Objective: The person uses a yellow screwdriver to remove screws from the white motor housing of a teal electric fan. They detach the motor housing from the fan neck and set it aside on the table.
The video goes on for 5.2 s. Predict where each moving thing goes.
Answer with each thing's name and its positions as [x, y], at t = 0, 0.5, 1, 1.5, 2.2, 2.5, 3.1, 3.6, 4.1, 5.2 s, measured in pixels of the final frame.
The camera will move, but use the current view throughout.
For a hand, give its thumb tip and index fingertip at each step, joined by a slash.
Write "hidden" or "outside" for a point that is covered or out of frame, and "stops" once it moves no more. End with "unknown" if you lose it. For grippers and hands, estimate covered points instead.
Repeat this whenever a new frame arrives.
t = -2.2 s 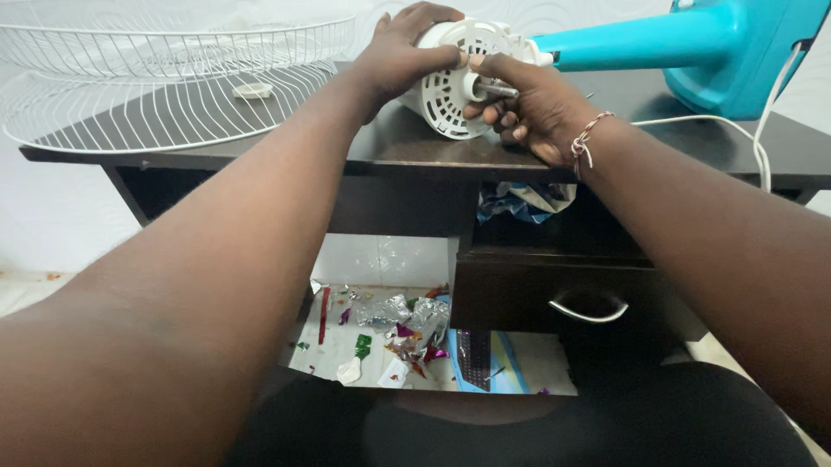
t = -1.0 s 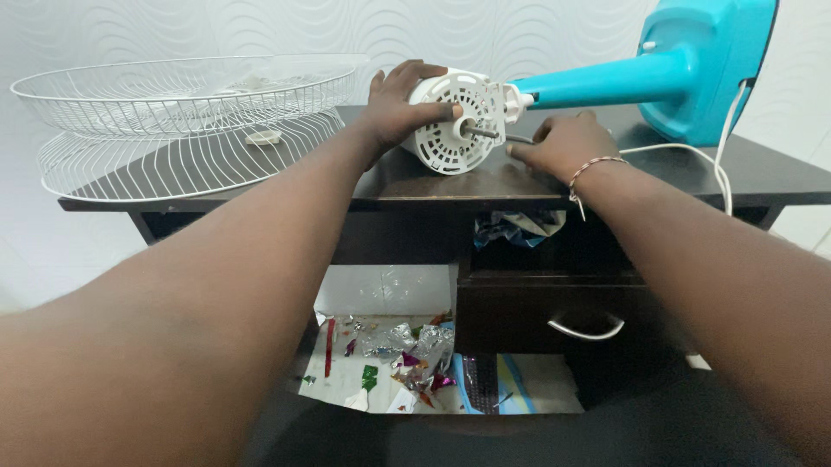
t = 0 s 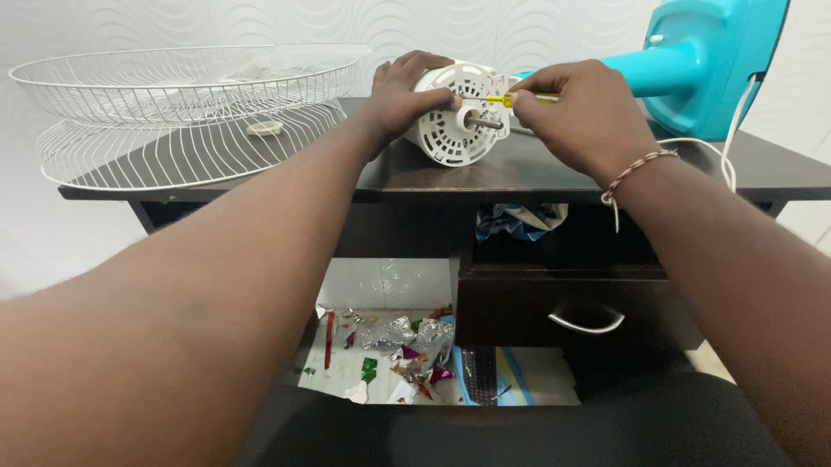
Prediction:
yellow screwdriver: [512, 100] [509, 103] [505, 103] [508, 101] [506, 101] [485, 99] [482, 100] [501, 97] [480, 103] [481, 99]
right hand: [524, 102]/[522, 99] [518, 101]/[523, 101] [516, 101]/[522, 102] [520, 97]/[524, 101] [498, 105]/[515, 90] [487, 85]/[512, 109] [486, 106]/[509, 112] [489, 110]/[507, 100] [480, 106]/[499, 137] [484, 100]/[509, 110]

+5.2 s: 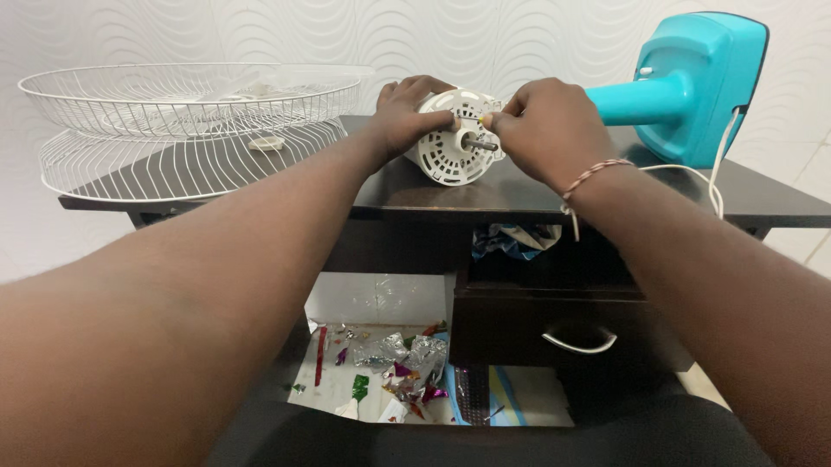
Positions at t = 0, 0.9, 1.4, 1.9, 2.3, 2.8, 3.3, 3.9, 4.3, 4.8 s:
white fan motor housing: [456, 137] [453, 135] [454, 135] [456, 132] [456, 131] [457, 131] [451, 127] [444, 123] [458, 114] [466, 121]
yellow screwdriver: [483, 121] [486, 124] [477, 123] [493, 127] [555, 124] hidden hidden hidden hidden [569, 178]
left hand: [451, 132]/[445, 95] [449, 127]/[443, 93] [451, 125]/[446, 92] [450, 125]/[446, 88] [452, 119]/[448, 83] [437, 72]/[429, 71] [435, 74]/[409, 92] [434, 79]/[422, 94] [418, 54]/[414, 74] [450, 62]/[440, 96]
right hand: [486, 122]/[509, 131] [485, 109]/[496, 143] [482, 120]/[501, 138] [499, 105]/[491, 129] [562, 131]/[573, 121] [544, 134]/[556, 132] [464, 128]/[467, 158] [472, 133]/[469, 159] [478, 133]/[475, 159] [477, 142]/[471, 167]

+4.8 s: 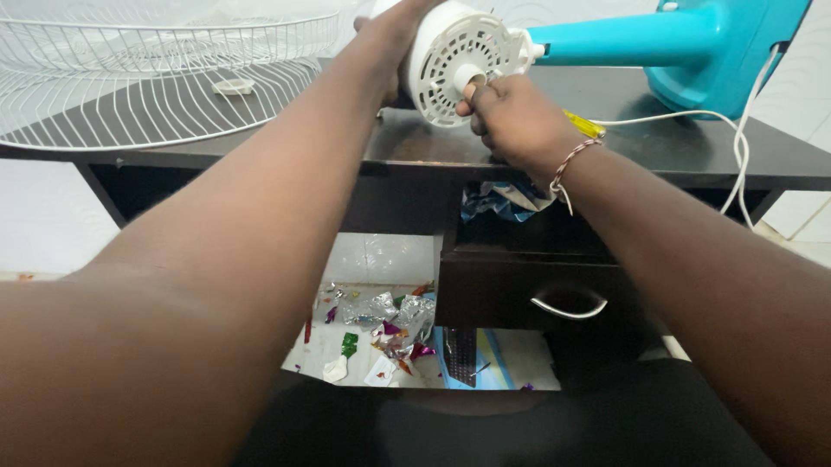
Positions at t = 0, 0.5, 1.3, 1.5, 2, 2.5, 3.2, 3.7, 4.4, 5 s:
white fan motor housing: [457, 64] [450, 71] [455, 70] [460, 57] [455, 53] [448, 47] [446, 50] [444, 40] [443, 39] [436, 43]
teal fan stand: [688, 38] [688, 38] [688, 38] [688, 38] [688, 38] [688, 38] [692, 40] [706, 27] [716, 19] [727, 15]
left hand: outside/[429, 35] outside/[444, 38] outside/[387, 12] [453, 23]/outside [451, 89]/[407, 7] [434, 61]/[413, 30] outside/[381, 29] outside/[391, 34] outside outside
right hand: [469, 89]/[462, 119] [462, 92]/[458, 122] [474, 79]/[475, 97] [486, 67]/[481, 88] [498, 59]/[488, 70] [482, 89]/[508, 10] [478, 43]/[511, 10] [478, 14]/outside outside outside

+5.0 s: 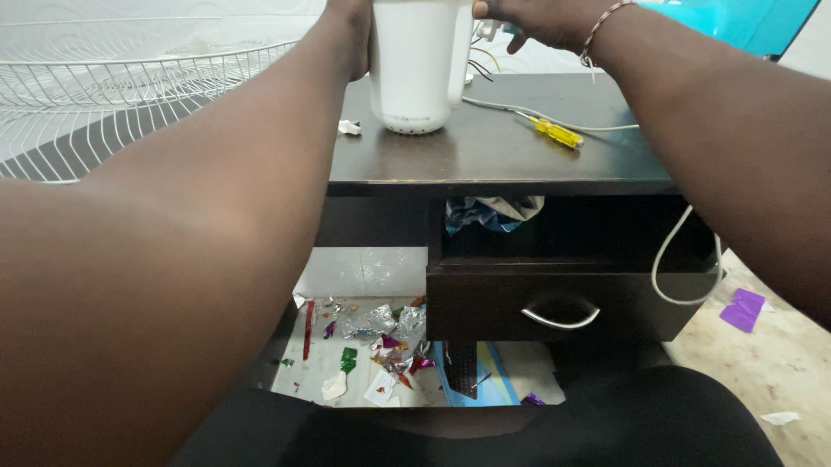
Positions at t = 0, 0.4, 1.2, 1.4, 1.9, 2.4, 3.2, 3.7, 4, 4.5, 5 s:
white fan motor housing: [418, 58] [412, 60] [422, 59] [420, 59] [420, 63] [418, 61] [419, 62] [424, 63] [417, 62] [402, 61] [401, 58]
teal fan stand: [695, 21] [685, 21] [695, 29] [694, 22] [686, 31] [658, 32] [686, 28] [691, 31] [695, 11] [639, 12] [647, 13]
left hand: outside outside/[408, 3] outside/[401, 1] outside/[398, 1] outside outside/[384, 4] outside/[391, 4] outside/[402, 9] outside/[398, 10] outside outside
right hand: [477, 14]/[485, 11] [469, 20]/[489, 19] [447, 36]/[488, 12] [457, 44]/[497, 13] [549, 54]/[566, 3] [568, 41]/[619, 21] [540, 55]/outside [549, 48]/[571, 5] [533, 57]/[563, 4] [537, 30]/outside [531, 21]/outside

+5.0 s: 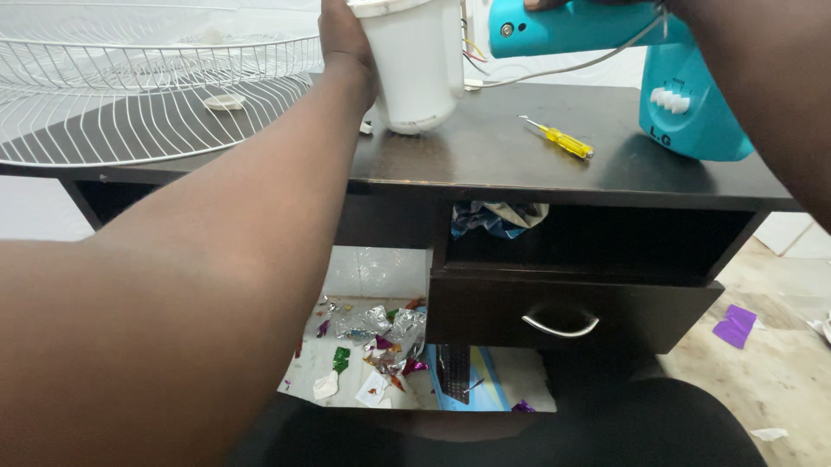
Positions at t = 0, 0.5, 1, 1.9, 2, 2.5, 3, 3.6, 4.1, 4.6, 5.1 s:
white fan motor housing: [413, 62] [430, 68] [430, 68] [433, 65] [436, 69] [432, 62] [434, 66] [434, 66] [434, 66] [434, 66] [449, 79]
teal fan stand: [660, 32] [691, 51] [710, 41] [680, 23] [680, 23] [680, 23] [680, 23] [680, 23] [680, 23] [680, 23] [687, 20]
small white plastic knob: [366, 127] [366, 127] [366, 127] [366, 127] [366, 127] [366, 127] [386, 137] [410, 150] [498, 116] [543, 91] [556, 67]
left hand: outside outside outside/[398, 8] outside/[404, 10] outside/[398, 9] outside [381, 138]/[368, 110] [404, 152]/[400, 143] [490, 124]/[492, 113] outside [512, 84]/[529, 34]
right hand: [544, 32]/outside [533, 50]/[539, 18] [577, 48]/[586, 22] [534, 67]/[546, 71] [516, 77]/[525, 79] [453, 130]/[466, 101] [454, 169]/[462, 142] [451, 178]/[460, 159] [489, 138]/[500, 104] [538, 98]/[527, 96] [550, 76]/[556, 65]

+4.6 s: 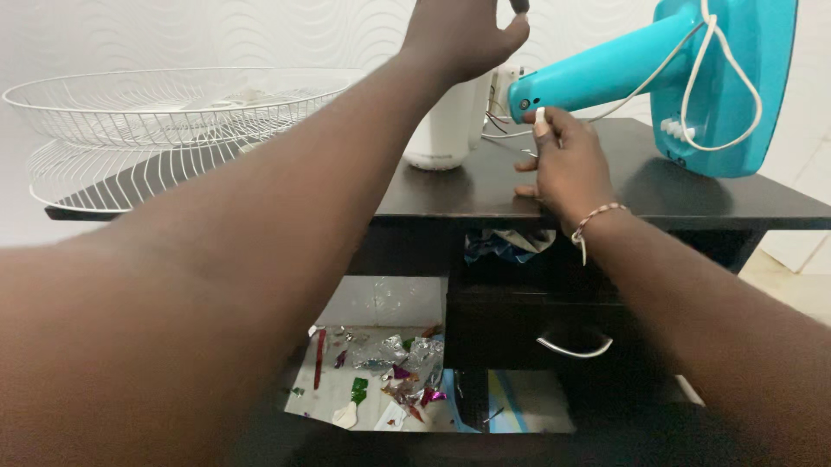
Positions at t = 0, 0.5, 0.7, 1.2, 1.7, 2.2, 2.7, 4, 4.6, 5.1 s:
teal fan stand: [662, 58] [669, 50] [667, 49] [668, 45] [674, 46] stops
small white plastic knob: [540, 118] [552, 96] [545, 96] [537, 97] [542, 99] [532, 94] [526, 100] [527, 98] [530, 103] [522, 99]
left hand: [515, 28]/[509, 10] [513, 111]/[526, 66] [511, 108]/[527, 69] [499, 99]/[525, 71] [494, 93]/[527, 71] [507, 95]/[526, 69] stops
right hand: [537, 124]/[527, 122] [547, 103]/[553, 94] [544, 105]/[545, 97] [538, 103]/[538, 99] [542, 104]/[542, 99] [528, 103]/[540, 76] [510, 116]/[535, 83] [529, 103]/[539, 121] [525, 100]/[564, 93] [515, 103]/[544, 123]

